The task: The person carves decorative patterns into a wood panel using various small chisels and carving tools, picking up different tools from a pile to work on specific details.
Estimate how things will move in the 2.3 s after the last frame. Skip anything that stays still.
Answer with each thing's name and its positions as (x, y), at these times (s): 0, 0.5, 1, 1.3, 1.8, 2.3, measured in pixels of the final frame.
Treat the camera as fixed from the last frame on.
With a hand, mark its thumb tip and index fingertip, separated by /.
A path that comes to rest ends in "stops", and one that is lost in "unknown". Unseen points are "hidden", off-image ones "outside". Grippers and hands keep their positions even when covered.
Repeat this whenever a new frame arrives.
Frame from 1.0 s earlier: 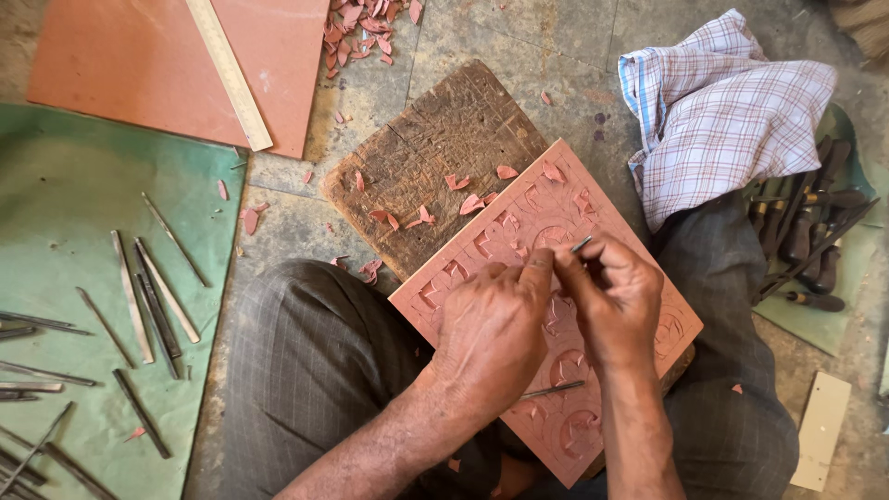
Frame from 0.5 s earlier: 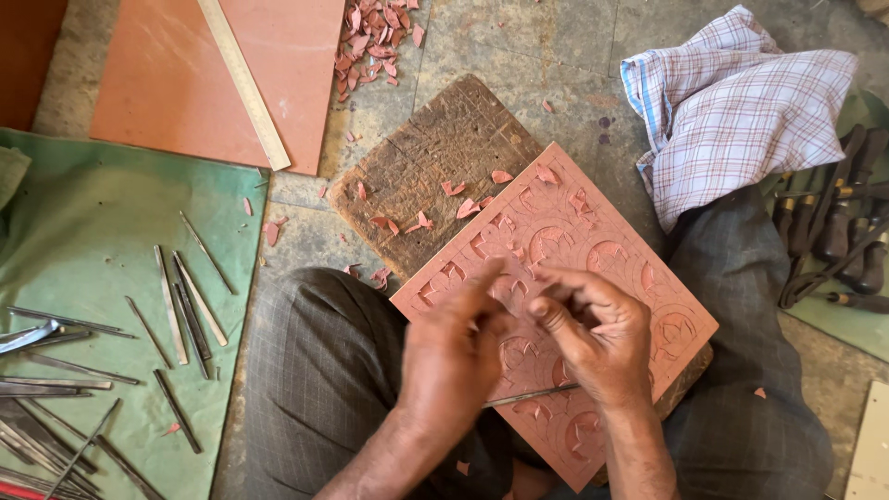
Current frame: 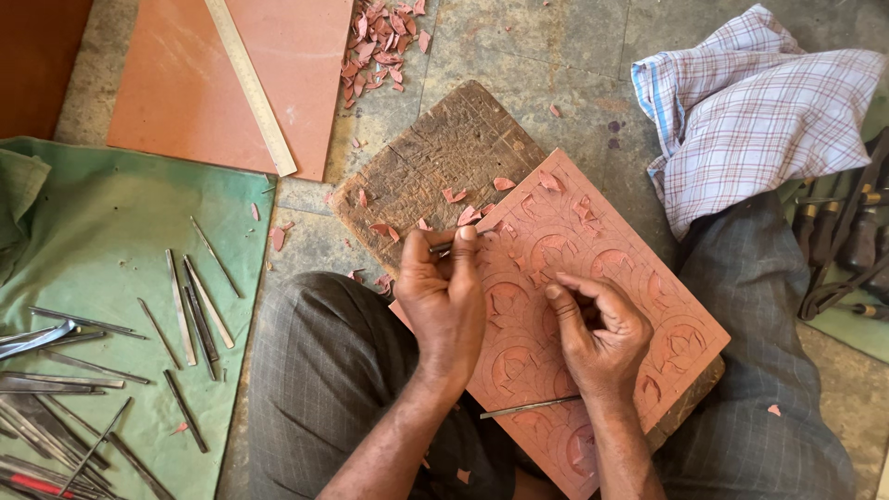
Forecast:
small thin metal carving chisel: (460, 242) (464, 254) (508, 278) (445, 256) (502, 289) (585, 281)
left hand: (466, 232)/(464, 246) (476, 241)/(476, 255) (505, 273)/(505, 276) (447, 252)/(443, 255) (517, 298)/(523, 291) (523, 302)/(512, 286)
right hand: (552, 288)/(560, 278) (554, 287)/(559, 278) (556, 286)/(560, 279) (556, 285)/(562, 278) (556, 305)/(554, 284) (588, 278)/(586, 271)

